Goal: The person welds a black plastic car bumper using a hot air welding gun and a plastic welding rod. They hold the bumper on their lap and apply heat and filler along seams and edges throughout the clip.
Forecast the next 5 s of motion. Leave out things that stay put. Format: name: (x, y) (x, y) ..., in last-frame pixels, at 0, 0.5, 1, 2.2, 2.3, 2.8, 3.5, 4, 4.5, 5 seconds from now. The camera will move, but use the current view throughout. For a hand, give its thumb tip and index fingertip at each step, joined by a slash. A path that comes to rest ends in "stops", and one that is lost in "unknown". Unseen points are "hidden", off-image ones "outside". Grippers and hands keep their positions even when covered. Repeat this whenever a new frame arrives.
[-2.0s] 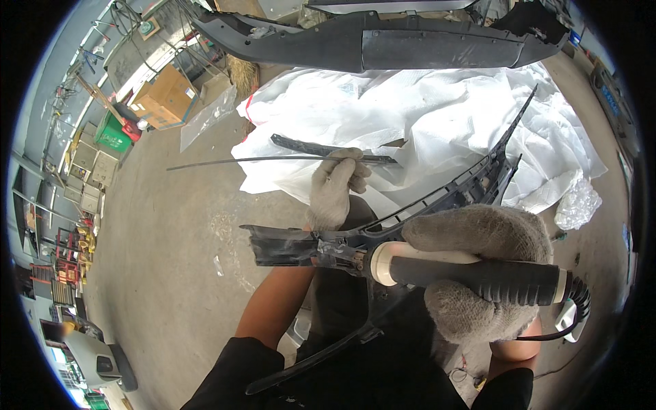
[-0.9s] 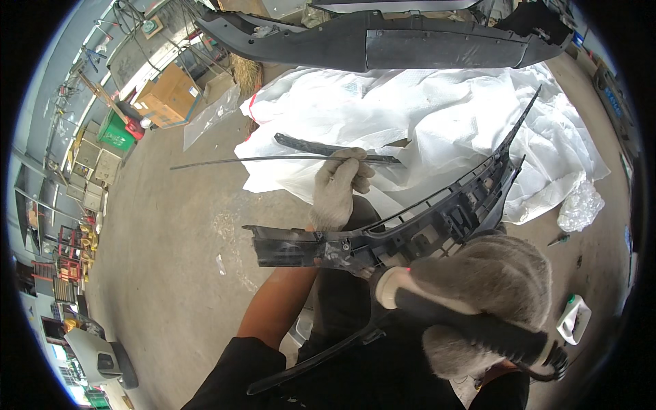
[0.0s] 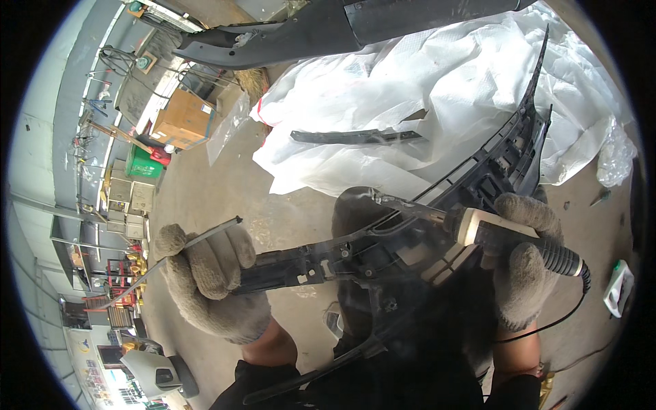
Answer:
black and cream plastic welding gun: (482, 230) (470, 241) (438, 265) (446, 286) (470, 335) (550, 365) hidden hidden hidden hidden
thin black plastic welding rod: (166, 257) (163, 255) (166, 243) (280, 190) (297, 183) (346, 99) (605, 264) (583, 344) (552, 398) outside
curved black plastic bumper grille piece: (410, 236) (406, 243) (408, 233) (474, 201) (505, 216) (527, 306) (497, 288) (524, 298) (537, 296) (538, 327)
left hand: (179, 260)/(171, 211) (169, 256)/(178, 224) (161, 247)/(166, 214) (394, 226)/(388, 199) (422, 243)/(402, 212) (512, 338)/(538, 320) unknown
right hand: (523, 258)/(510, 202) (507, 266)/(498, 213) (466, 296)/(463, 246) (429, 322)/(447, 295) (435, 339)/(455, 312) outside/(557, 383) unknown

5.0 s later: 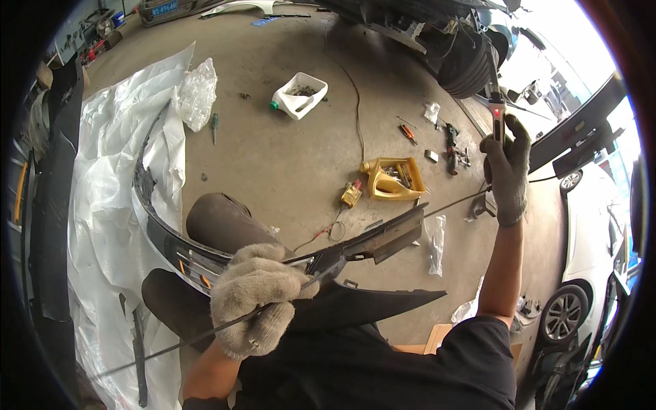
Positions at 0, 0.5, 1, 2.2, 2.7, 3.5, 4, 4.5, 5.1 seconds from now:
black and cream plastic welding gun: (497, 115) (517, 100) (533, 122) (540, 212) (483, 246) (440, 273) (430, 265) stops
thin black plastic welding rod: (215, 330) (212, 330) (223, 327) (244, 280) (239, 292) (247, 292) (251, 291) (253, 294) (256, 296)
curved black plastic bumper grille piece: (205, 271) (185, 282) (198, 278) (234, 247) (224, 248) stops
left hand: (282, 303)/(286, 284) (272, 315)/(270, 304) (286, 297)/(288, 289) (295, 254)/(300, 239) (299, 269)/(295, 257) (293, 260)/(299, 255) (288, 258)/(297, 257) (299, 260)/(300, 256) (300, 260)/(303, 257)
right hand: (489, 139)/(503, 117) (508, 114)/(518, 105) (541, 161)/(544, 124) (555, 243)/(559, 214) (519, 300)/(514, 253) (473, 311)/(472, 275) (464, 300)/(459, 268) (460, 296)/(453, 267) (461, 294)/(453, 267)

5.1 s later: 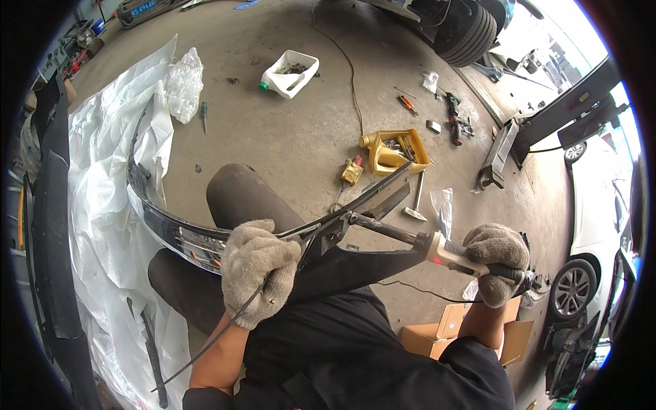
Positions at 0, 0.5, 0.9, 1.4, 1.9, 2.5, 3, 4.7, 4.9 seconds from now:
black and cream plastic welding gun: (441, 249) (440, 248) (441, 249) (441, 249) (442, 248) (421, 141) (418, 140) (447, 147) (510, 206)
thin black plastic welding rod: (249, 299) (249, 299) (249, 299) (249, 298) (251, 297) (249, 275) (248, 249) (234, 290) (240, 299)
right hand: (479, 287)/(470, 255) (479, 288)/(470, 253) (479, 289)/(470, 254) (479, 289)/(471, 252) (483, 287)/(479, 251) (425, 187)/(431, 162) (415, 188)/(426, 163) (453, 196)/(462, 165) (528, 279)/(527, 233)

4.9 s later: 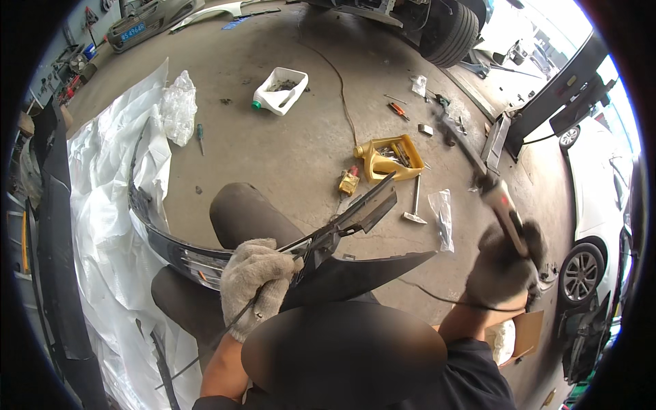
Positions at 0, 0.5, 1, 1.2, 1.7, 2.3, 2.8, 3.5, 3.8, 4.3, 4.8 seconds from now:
black and cream plastic welding gun: (498, 199) (435, 278) (422, 277) (418, 277) (416, 277) (424, 281) (419, 279) (417, 280) (416, 280) (418, 280) (424, 285)
left hand: (288, 276)/(290, 267) (290, 269)/(293, 268) (294, 273)/(296, 271) (298, 274)/(297, 270) stops
right hand: (523, 267)/(518, 222) (476, 339)/(472, 294) (455, 344)/(455, 296) (453, 338)/(453, 295) (445, 334)/(449, 297) (438, 324)/(448, 300) (440, 325)/(448, 301) (438, 326)/(445, 303) (437, 323)/(443, 304) (439, 322)/(444, 308) (440, 329)/(445, 309)

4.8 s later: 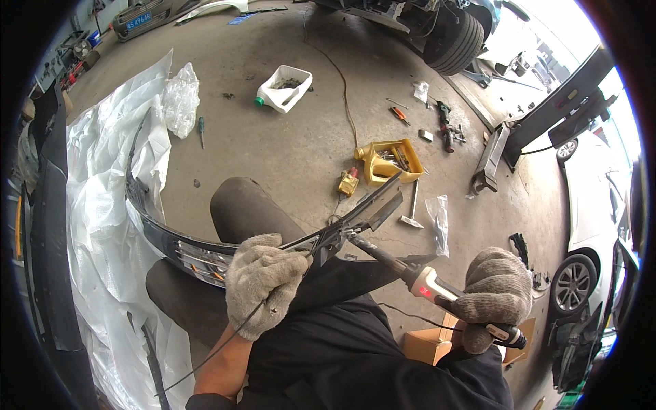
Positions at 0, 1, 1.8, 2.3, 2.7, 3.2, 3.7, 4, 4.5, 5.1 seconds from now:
black and cream plastic welding gun: (426, 283) (419, 279) (416, 283) (410, 291) (407, 293) (405, 294) (406, 294) (403, 294) stops
right hand: (442, 326)/(448, 306) (445, 320)/(448, 307) (440, 339)/(445, 311) (428, 349)/(434, 322) (427, 352)/(428, 329) (423, 356)/(429, 328) (425, 358)/(428, 327) (422, 354)/(425, 328) (421, 355)/(425, 327) (420, 349)/(419, 330)

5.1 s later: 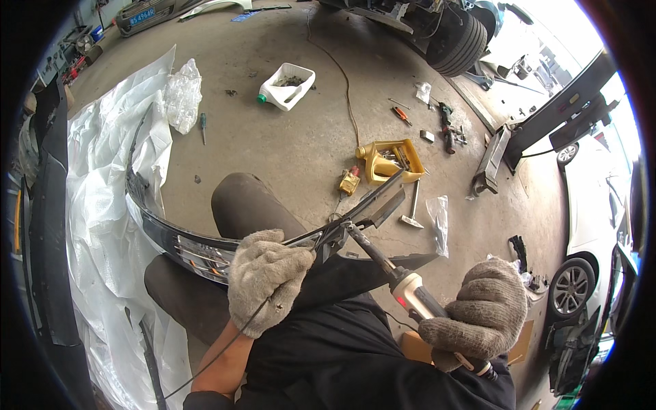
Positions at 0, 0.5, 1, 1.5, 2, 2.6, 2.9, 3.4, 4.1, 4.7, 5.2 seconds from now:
black and cream plastic welding gun: (411, 291) (413, 293) (411, 293) (409, 293) (408, 293) (406, 293) (404, 293) (414, 287) (440, 278) (434, 272) (448, 274)
thin black plastic welding rod: (254, 314) (258, 315) (257, 317) (257, 318) (256, 318) (256, 317) (255, 317) (232, 286) (222, 161) (228, 170) (233, 167)
curved black plastic bumper grille piece: (215, 257) (217, 256) (216, 257) (216, 258) (216, 258) (216, 257) (214, 258) (202, 260) (182, 252) stops
left hand: (305, 264)/(310, 261) (308, 268)/(312, 260) (307, 270)/(311, 260) (306, 268)/(312, 258) (306, 268)/(312, 258) (306, 271)/(314, 260) (304, 270)/(310, 262) (274, 239)/(283, 221) (374, 165)/(378, 175) (378, 192)/(384, 185) (380, 198)/(388, 188)
right hand: (428, 348)/(429, 326) (426, 344)/(428, 326) (424, 347)/(427, 327) (432, 347)/(424, 324) (432, 351)/(423, 324) (422, 346)/(419, 329) (420, 344)/(417, 329) (438, 339)/(444, 316) (462, 322)/(473, 298) (467, 330)/(476, 296) (480, 322)/(485, 291)

